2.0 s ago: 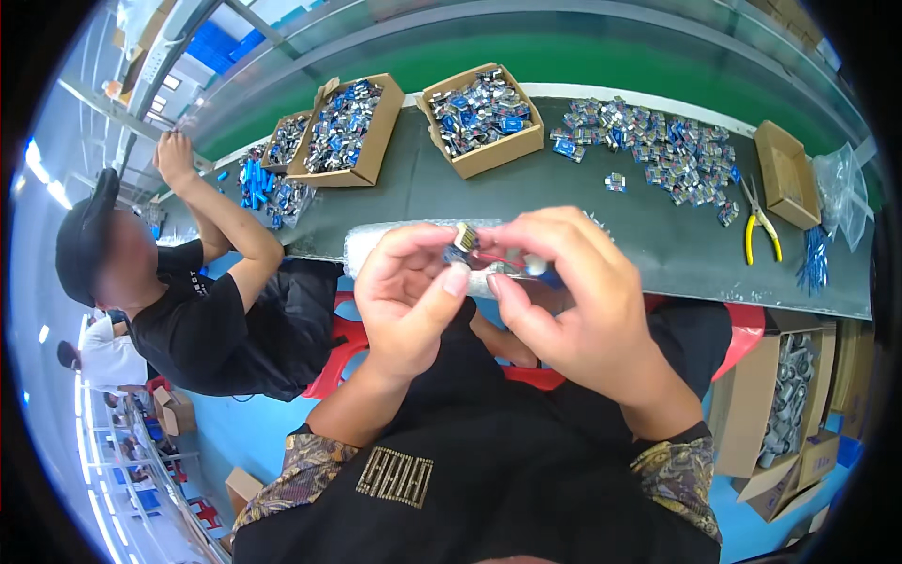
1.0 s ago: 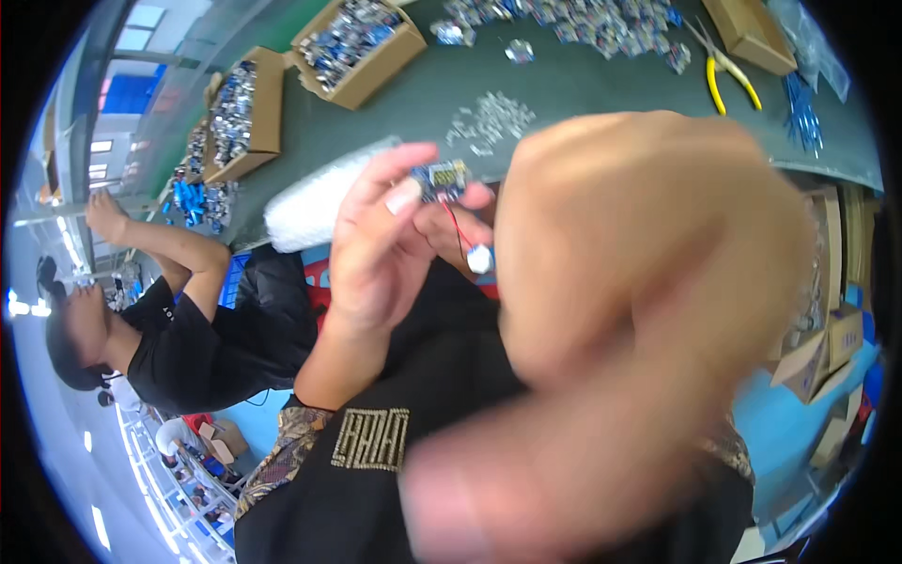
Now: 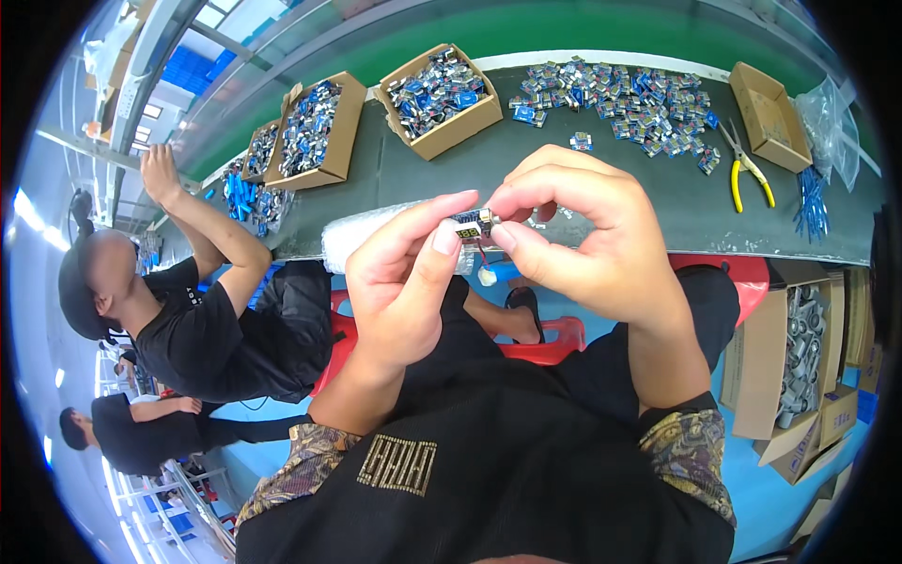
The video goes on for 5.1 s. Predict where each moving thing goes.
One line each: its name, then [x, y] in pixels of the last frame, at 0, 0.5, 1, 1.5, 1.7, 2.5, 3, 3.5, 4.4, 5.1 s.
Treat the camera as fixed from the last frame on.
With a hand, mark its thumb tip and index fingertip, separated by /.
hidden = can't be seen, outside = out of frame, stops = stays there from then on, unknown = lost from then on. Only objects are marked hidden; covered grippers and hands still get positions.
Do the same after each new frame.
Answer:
display circuit board with wired blue battery: [472, 226] [481, 235] [488, 258] [490, 261] [487, 262] [474, 252] [479, 260] [479, 273] [463, 267] [462, 245]
left hand: [447, 239]/[466, 196] [460, 247]/[461, 208] [469, 276]/[475, 229] [474, 285]/[484, 238] [469, 280]/[477, 238] [435, 256]/[454, 225] [455, 268]/[461, 231] [478, 283]/[469, 254] [448, 294]/[430, 249] [458, 280]/[429, 231]
right hand: [509, 239]/[503, 212] [502, 257]/[504, 224] [507, 278]/[510, 246] [503, 285]/[505, 252] [499, 283]/[502, 252] [503, 271]/[496, 239] [507, 271]/[506, 244] [505, 274]/[502, 253] [504, 278]/[495, 241] [505, 249]/[510, 234]

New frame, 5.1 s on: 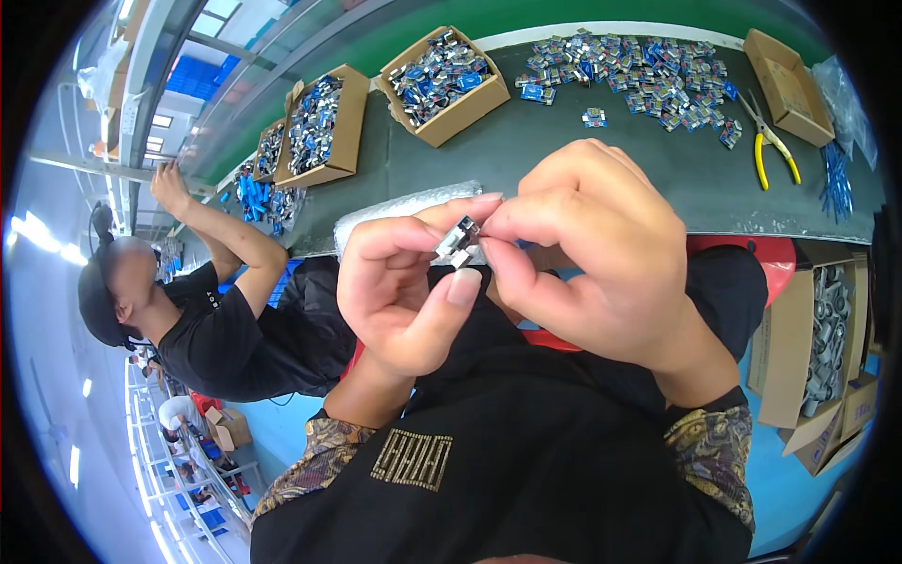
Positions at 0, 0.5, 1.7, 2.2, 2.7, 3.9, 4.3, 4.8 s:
display circuit board with wired blue battery: [459, 241] [478, 249] [248, 255] [268, 250] hidden hidden hidden hidden
left hand: [458, 279]/[423, 228] [485, 277]/[467, 226] [236, 258]/[243, 252] [237, 238]/[243, 238] [265, 226]/[258, 238] [543, 386]/[555, 366] [495, 270]/[458, 227] [527, 489]/[548, 478]
right hand: [509, 241]/[510, 227] [515, 240]/[517, 223] [510, 209]/[499, 197] [587, 117]/[583, 79] [628, 136]/[627, 117] [489, 306]/[506, 302] [521, 314]/[554, 298] [614, 251]/[607, 234]

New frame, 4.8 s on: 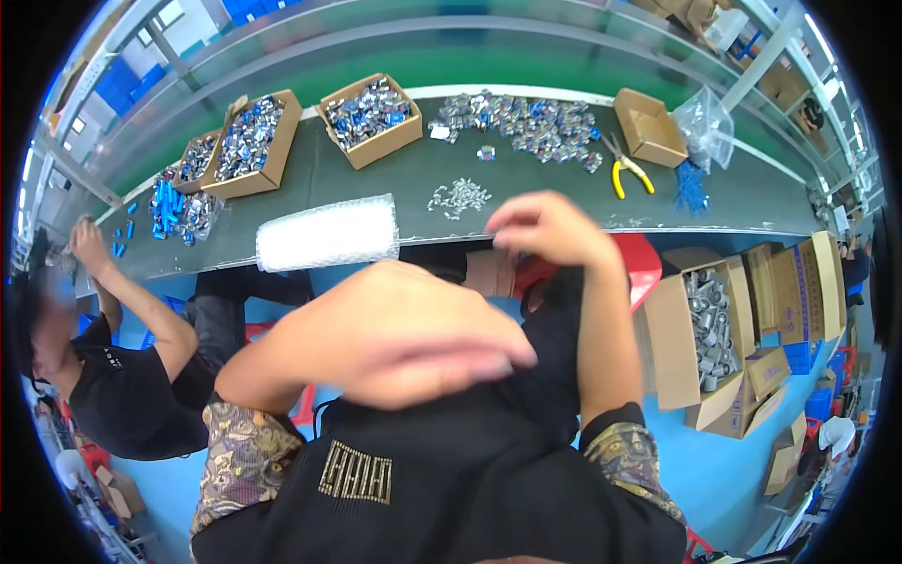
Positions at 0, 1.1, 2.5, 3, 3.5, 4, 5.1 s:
small blue display circuit board: [486, 154] [486, 154] [486, 154] [486, 154] [486, 154] [481, 155] [466, 109]
tiny gray plastic clip: hidden [486, 182] [475, 114] [476, 112] [484, 107] [501, 104] [475, 106]
left hand: [493, 376]/[506, 365] [478, 107]/[484, 105] [466, 108]/[486, 130] [463, 104]/[491, 122] [470, 116]/[481, 126] [479, 160]/[480, 146] [464, 108]/[461, 107]
right hand: [501, 242]/[494, 233] [495, 181]/[497, 176] [476, 121]/[469, 110] [474, 123]/[469, 105] [487, 113]/[483, 106] [508, 105]/[508, 109] [488, 112]/[486, 101]

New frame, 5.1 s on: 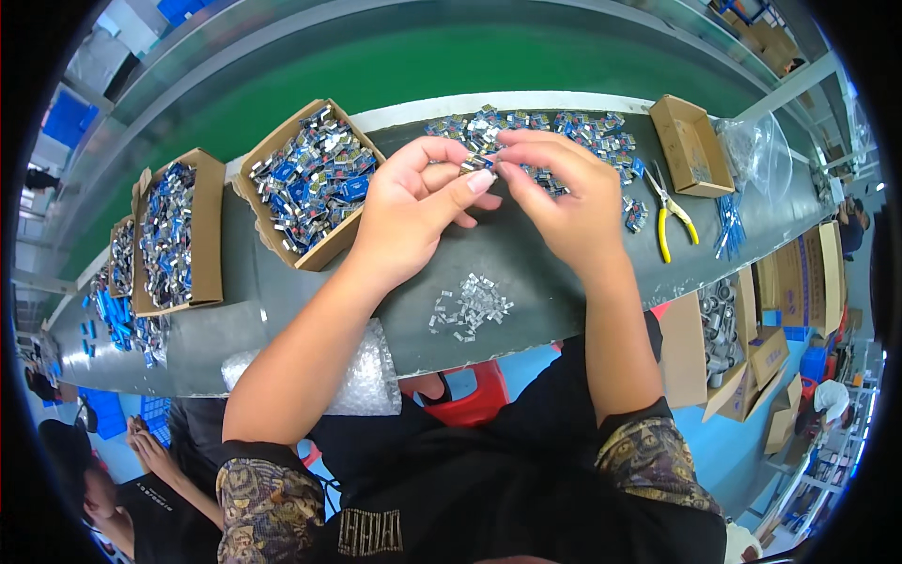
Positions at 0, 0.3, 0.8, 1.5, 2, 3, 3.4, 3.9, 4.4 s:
small blue display circuit board: [479, 164] [481, 174] [483, 175] [479, 177] [474, 184] [468, 178] [468, 178] [469, 185] [470, 193]
tiny gray plastic clip: [493, 158] [495, 169] [498, 170] [494, 173] [484, 181] hidden hidden hidden hidden
left hand: [478, 170]/[468, 155] [487, 188]/[480, 163] [485, 187]/[483, 167] [483, 185]/[479, 165] [472, 196]/[469, 176] [452, 174]/[459, 174] [453, 175]/[458, 177] [466, 176]/[467, 180] [466, 180]/[469, 183]
right hand: [514, 168]/[511, 149] [513, 168]/[504, 159] [514, 172]/[505, 165] [511, 174]/[505, 169] [499, 187]/[492, 179] [472, 202]/[485, 159] [471, 206]/[489, 179] [471, 207]/[488, 188] [471, 208]/[480, 183]

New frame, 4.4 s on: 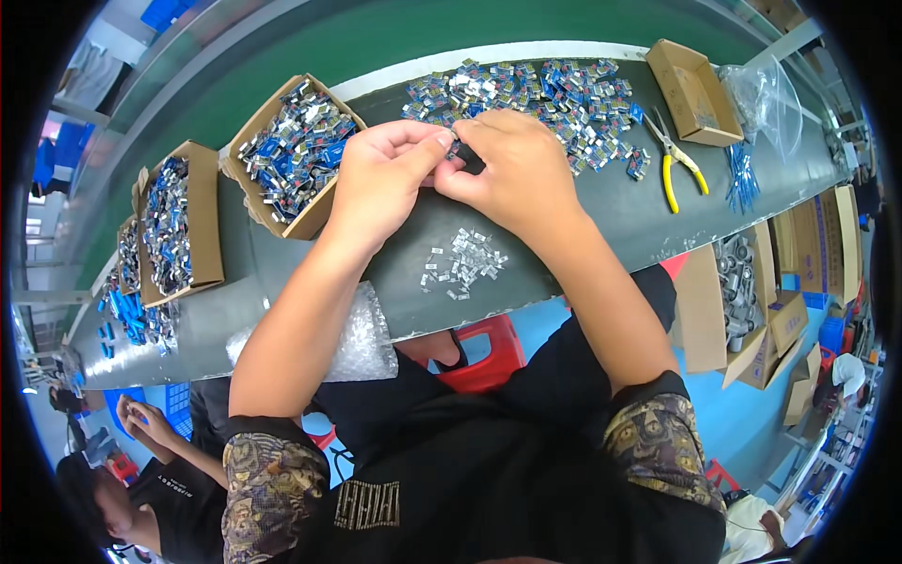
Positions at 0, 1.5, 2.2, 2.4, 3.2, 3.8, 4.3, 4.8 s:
small blue display circuit board: [454, 147] hidden [464, 125] [467, 125] [345, 398] [458, 349] stops
left hand: [448, 134]/[454, 137] [453, 135]/[459, 140] [442, 117]/[449, 113] [446, 116]/[457, 110] unknown
right hand: [457, 163]/[465, 136] [457, 160]/[468, 130] [476, 141]/[480, 138] [474, 140]/[472, 151] [373, 397]/[375, 388] [468, 358]/[468, 372] [476, 348]/[481, 362] [476, 354]/[481, 370]

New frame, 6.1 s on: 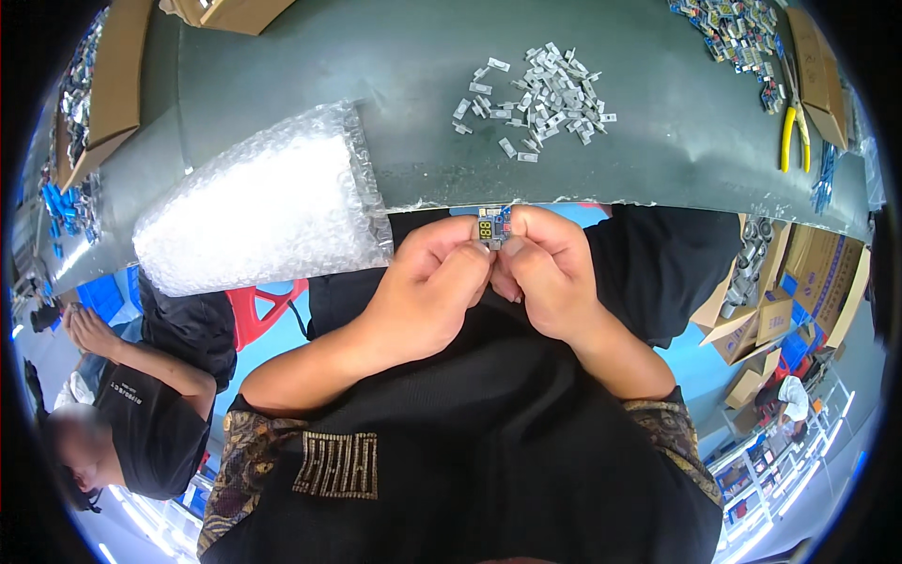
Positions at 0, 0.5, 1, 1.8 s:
small blue display circuit board: [493, 227] [491, 230] [513, 251] outside
left hand: [481, 248]/[512, 256] [490, 242]/[498, 268] [484, 307]/[507, 304] [369, 271]/[390, 232]
right hand: [507, 239]/[496, 260] [505, 244]/[500, 267] [531, 264]/[533, 290] outside/[419, 46]

